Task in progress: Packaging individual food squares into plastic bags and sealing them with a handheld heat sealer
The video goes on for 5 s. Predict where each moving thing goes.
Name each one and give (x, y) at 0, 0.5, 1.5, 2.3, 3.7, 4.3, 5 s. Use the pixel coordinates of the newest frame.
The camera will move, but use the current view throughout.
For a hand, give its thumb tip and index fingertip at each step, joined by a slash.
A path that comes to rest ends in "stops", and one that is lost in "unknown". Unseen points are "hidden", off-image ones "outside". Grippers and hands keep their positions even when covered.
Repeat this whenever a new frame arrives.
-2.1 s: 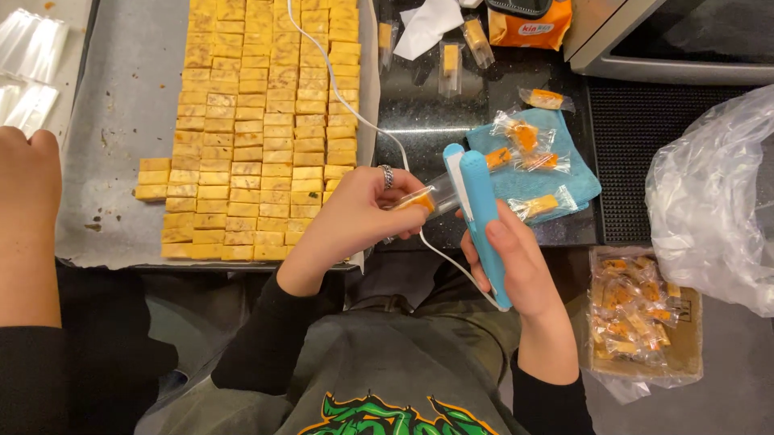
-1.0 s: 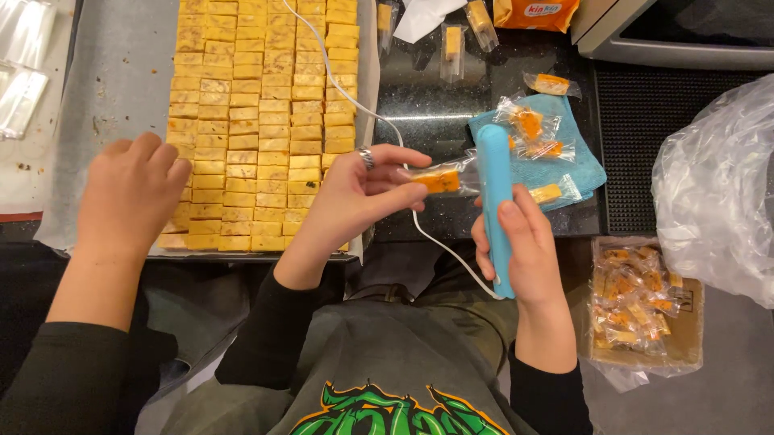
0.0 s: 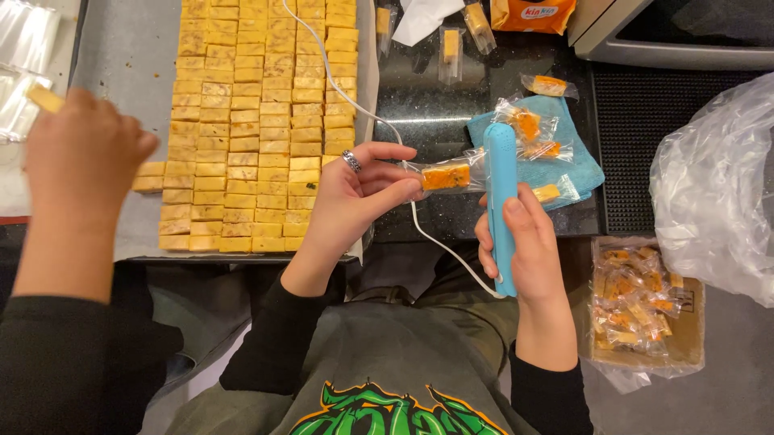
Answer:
light blue handheld heat sealer: (501, 208) (522, 213) (552, 242) (557, 241) (577, 250) (563, 235) (552, 224)
yellow food square in a clear bag: (445, 176) (441, 168) (485, 208) stops
yellow food square in a clear bag: (549, 86) (549, 86) (567, 81) (526, 95) hidden hidden hidden
bunch of bagged food squares: (535, 145) (535, 145) (535, 145) (535, 145) (523, 160) (537, 114) (729, 345)
left hand: (419, 187)/(415, 153) (418, 179)/(413, 150) (533, 75)/(559, 69) (509, 123)/(535, 89) (544, 183)/(556, 126) (547, 139)/(574, 92) outside
right hand: (510, 199)/(485, 203) (549, 202)/(491, 202) (581, 241)/(528, 221) (590, 245)/(538, 217) (608, 259)/(560, 226) (590, 242)/(553, 211) (576, 227)/(542, 202)

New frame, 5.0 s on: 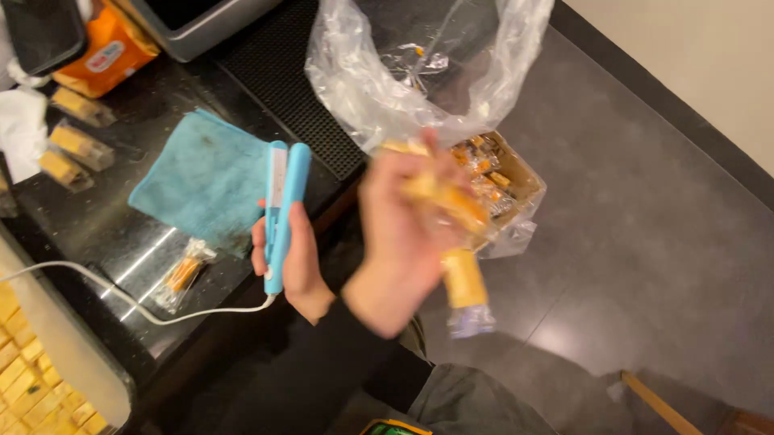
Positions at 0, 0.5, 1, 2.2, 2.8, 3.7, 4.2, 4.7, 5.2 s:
light blue handheld heat sealer: (282, 217) (262, 223) (308, 186) (301, 232) (298, 230) (222, 227) (216, 156) (232, 204) (191, 249)
blue cleaning cloth: (208, 179) (208, 179) (208, 179) (208, 179) (208, 179) (201, 182) (184, 120) (193, 129) (193, 129)
bunch of bagged food squares: (445, 211) (468, 190) hidden hidden hidden hidden hidden hidden hidden
yellow food square in a clear bag: (62, 168) (62, 168) (62, 168) hidden hidden hidden (182, 219) (219, 215) (108, 275)
yellow food square in a clear bag: (79, 145) (79, 145) (79, 145) hidden hidden hidden (138, 218) (127, 221) (127, 221)
yellow food square in a clear bag: (80, 105) (80, 105) (80, 105) (80, 105) (80, 105) (56, 149) (109, 209) (78, 225) (78, 225)
left hand: (424, 167)/(432, 136) (455, 128)/(432, 158) (353, 236)/(354, 191) (122, 167)/(73, 132) (76, 151)/(28, 115) (100, 184)/(87, 144) (142, 260)/(115, 217) (210, 240)/(168, 217) (17, 307)/(51, 276)
right hand: (297, 205)/(260, 206) (277, 218)/(239, 213) (318, 211)/(274, 209) (317, 224)/(274, 220) (311, 224)/(273, 213) (223, 206)/(189, 223) (218, 143)/(195, 146) (232, 194)/(213, 208) (192, 236)/(173, 245)

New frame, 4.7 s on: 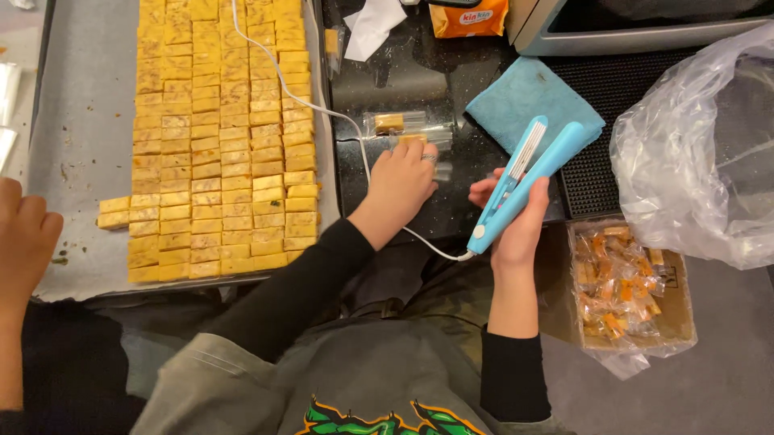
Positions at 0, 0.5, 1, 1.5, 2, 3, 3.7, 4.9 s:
light blue handheld heat sealer: (524, 184) (487, 197) (455, 202) (455, 187) (468, 193) (422, 229) (424, 229) (448, 219)
yellow food square in a clear bag: (435, 172) (392, 169) (354, 198) (380, 226) (387, 206) (345, 212) (355, 206) (395, 186)
left hand: (431, 187)/(427, 152) (398, 160)/(409, 152) (373, 178)/(377, 175) (397, 214)/(399, 194) (399, 217)/(398, 191) (377, 218)/(371, 159) (384, 216)/(374, 159) (357, 195)/(351, 165)
right hand: (544, 179)/(494, 174) (512, 191)/(462, 182) (473, 199)/(429, 189) (402, 210)/(429, 175) (417, 224)/(453, 162) (425, 229)/(405, 206) (422, 222)/(409, 217) (448, 209)/(432, 206)

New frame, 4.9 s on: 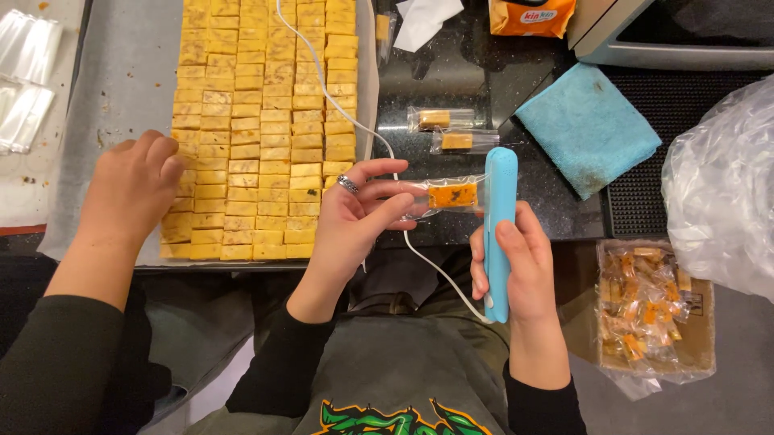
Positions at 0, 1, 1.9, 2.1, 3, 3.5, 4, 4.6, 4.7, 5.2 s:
light blue handheld heat sealer: (498, 232) (514, 239) (528, 248) (524, 242) (475, 232) (472, 237) (479, 232) (480, 229) (481, 230) (503, 217)
yellow food square in a clear bag: (451, 195) (470, 190) (510, 163) stops
yellow food square in a clear bag: (457, 141) (457, 141) (451, 152) (448, 174) (402, 211) (400, 215) (405, 207) (416, 210) (417, 210) (443, 193)
left hand: (411, 200)/(405, 167) (428, 196)/(424, 175) (440, 164)/(453, 145) (438, 173)/(445, 146) (425, 219)/(421, 160) (421, 227)/(421, 162) (422, 215)/(413, 156) (433, 221)/(427, 169) (434, 221)/(426, 170) (423, 203)/(413, 165)
right hand: (501, 223)/(481, 217) (533, 241)/(479, 228) (549, 251)/(500, 233) (545, 244)/(497, 229) (483, 231)/(453, 231) (472, 231)/(452, 239) (479, 226)/(460, 233) (481, 219)/(462, 230) (481, 219)/(462, 230) (507, 206)/(483, 217)

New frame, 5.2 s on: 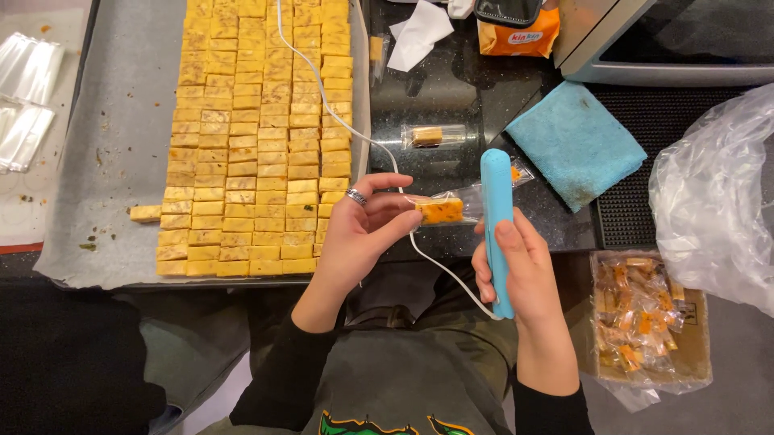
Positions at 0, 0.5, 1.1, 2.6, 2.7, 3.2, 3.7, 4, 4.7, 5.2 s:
light blue handheld heat sealer: (498, 232) (499, 237) (490, 259) (514, 244) (532, 233) (521, 222) (517, 221) (475, 233) (458, 242) (464, 243)
yellow food square in a clear bag: (439, 210) (431, 203) (465, 172) stops
yellow food square in a clear bag: (427, 137) (427, 137) (427, 137) (420, 205) (434, 217) (434, 226) (415, 222) (397, 227) (389, 244) (399, 227)
left hand: (420, 220)/(410, 183) (410, 211)/(397, 178) (445, 195)/(444, 156) (434, 216)/(434, 200) (448, 227)/(446, 214) (447, 234)/(449, 213) (427, 208)/(439, 198) (413, 211)/(418, 204) (417, 237)/(418, 240) (420, 234)/(424, 221)
right hand: (502, 222)/(479, 232) (518, 229)/(472, 234) (505, 252)/(462, 252) (538, 248)/(474, 235) (566, 244)/(486, 224) (542, 233)/(493, 189) (522, 226)/(489, 189) (491, 230)/(448, 218) (459, 232)/(448, 258) (465, 230)/(451, 252)

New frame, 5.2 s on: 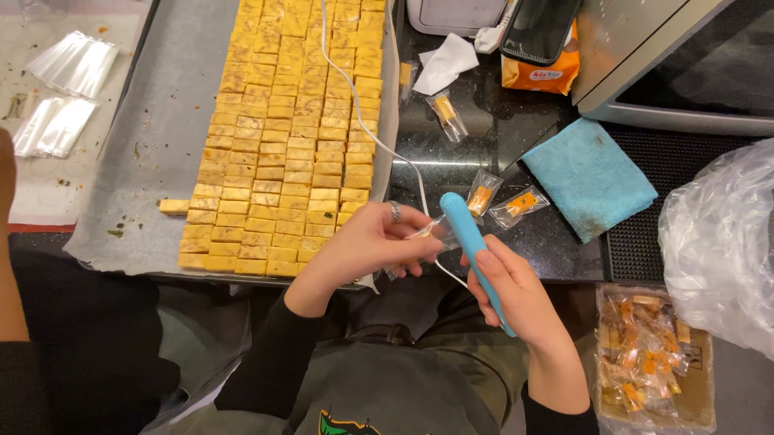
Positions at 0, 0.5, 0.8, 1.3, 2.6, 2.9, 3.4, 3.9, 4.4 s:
light blue handheld heat sealer: (478, 262) (501, 252) (496, 255) (495, 255) (519, 268) (526, 275) (513, 267) (531, 253) (563, 235)
yellow food square in a clear bag: (416, 242) (443, 222) (449, 223) (447, 224) (501, 160) stops
yellow food square in a clear bag: (445, 112) (445, 112) (445, 112) (445, 112) (445, 112) (448, 127) (455, 158) (439, 188) (457, 229)
left hand: (437, 248)/(441, 238) (424, 233)/(414, 203) (420, 232)/(410, 204) (426, 232)/(421, 206) (447, 154)/(471, 117) (438, 124)/(455, 112) (462, 142)/(464, 134) (453, 200)/(457, 180) (469, 233)/(475, 216)
right hand: (480, 249)/(464, 270) (509, 241)/(479, 253) (503, 243)/(475, 256) (504, 243)/(473, 258) (540, 263)/(491, 262) (547, 271)/(497, 265) (532, 261)/(482, 257) (467, 269)/(499, 242) (501, 250)/(539, 200)

